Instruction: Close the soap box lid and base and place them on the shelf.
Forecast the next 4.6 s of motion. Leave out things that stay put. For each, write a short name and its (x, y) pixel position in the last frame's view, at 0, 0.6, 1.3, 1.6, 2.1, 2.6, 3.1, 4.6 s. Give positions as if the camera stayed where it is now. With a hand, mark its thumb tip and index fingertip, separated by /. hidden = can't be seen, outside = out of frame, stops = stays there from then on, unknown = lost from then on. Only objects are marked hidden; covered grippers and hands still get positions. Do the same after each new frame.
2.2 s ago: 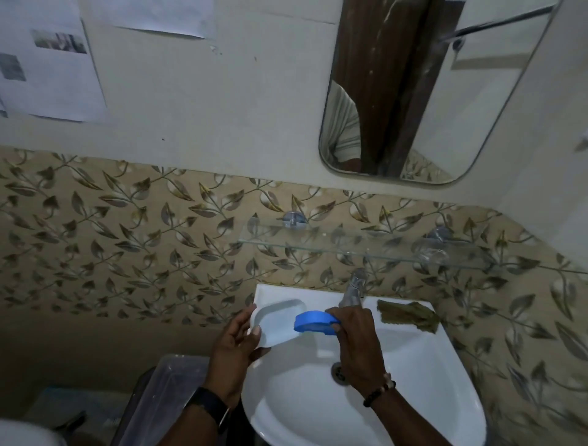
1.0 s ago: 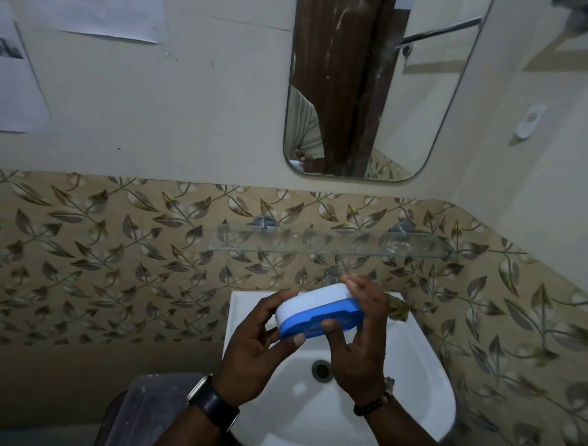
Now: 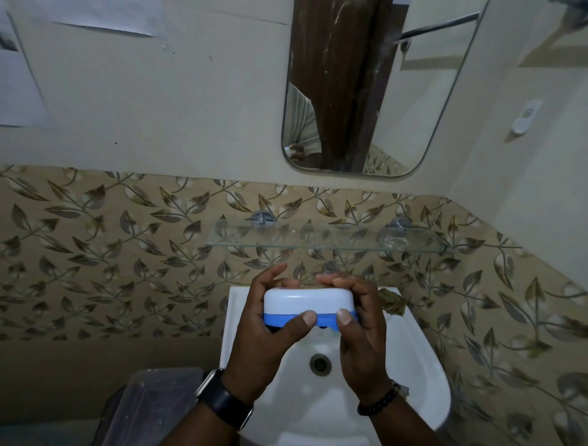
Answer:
white soap box lid: (309, 301) (292, 283) (291, 280) (293, 283) (304, 275) (301, 277) (298, 275) (314, 243)
blue soap box base: (309, 321) (296, 310) (292, 304) (293, 304) (298, 304) (301, 302) (292, 301) (315, 264)
left hand: (312, 317)/(285, 268) (295, 300)/(273, 254) (286, 288)/(268, 257) (287, 288)/(274, 260) (301, 293)/(278, 242) (300, 288)/(279, 248) (286, 282)/(270, 245) (310, 259)/(295, 225)
right hand: (338, 303)/(336, 279) (322, 295)/(321, 272) (311, 299)/(319, 265) (316, 296)/(321, 270) (325, 280)/(320, 260) (314, 308)/(317, 263) (322, 292)/(320, 267) (323, 266)/(328, 230)

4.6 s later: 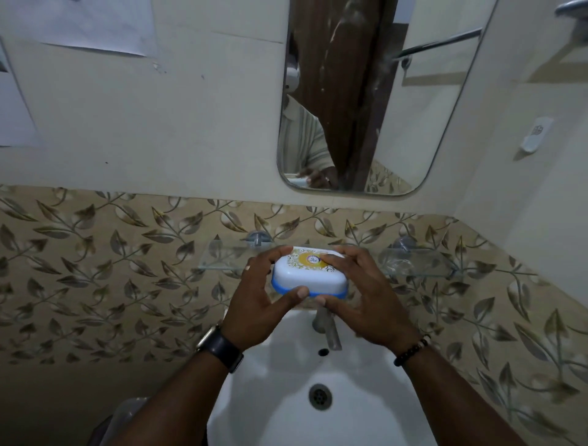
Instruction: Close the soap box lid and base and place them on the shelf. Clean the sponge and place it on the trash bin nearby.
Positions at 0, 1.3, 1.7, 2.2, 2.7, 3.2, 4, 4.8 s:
white soap box lid: (310, 269) (335, 244) stops
blue soap box base: (310, 293) (335, 260) stops
olive green sponge pad: (393, 320) (393, 320) (393, 320) (393, 320) (393, 320) (393, 320) (428, 312) (457, 346)
left hand: (304, 288)/(288, 251) (335, 256)/(316, 225) (338, 283)/(326, 251) (356, 344)/(354, 315) (378, 357)/(374, 328) (373, 333)/(376, 316) (405, 337)/(411, 340) (425, 342)/(421, 324)
right hand: (318, 296)/(324, 256) (341, 259)/(348, 229) (347, 277)/(368, 236) (372, 360)/(394, 314) (386, 352)/(401, 312) (386, 355)/(389, 323) (406, 332)/(399, 330) (438, 350)/(445, 345)

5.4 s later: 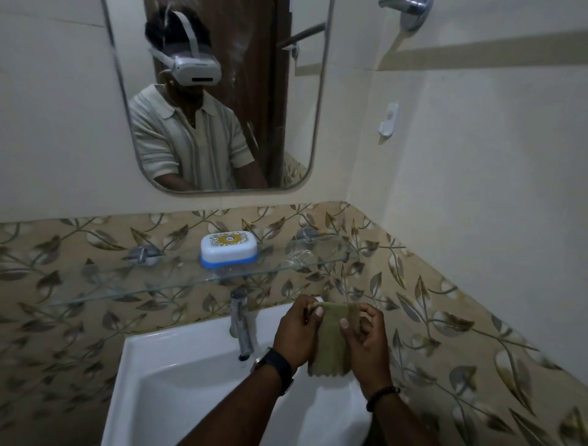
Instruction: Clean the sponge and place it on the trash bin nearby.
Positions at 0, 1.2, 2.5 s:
olive green sponge pad: (330, 340) outside outside
left hand: (319, 307)/(321, 311) outside outside
right hand: (343, 321)/(355, 307) outside outside

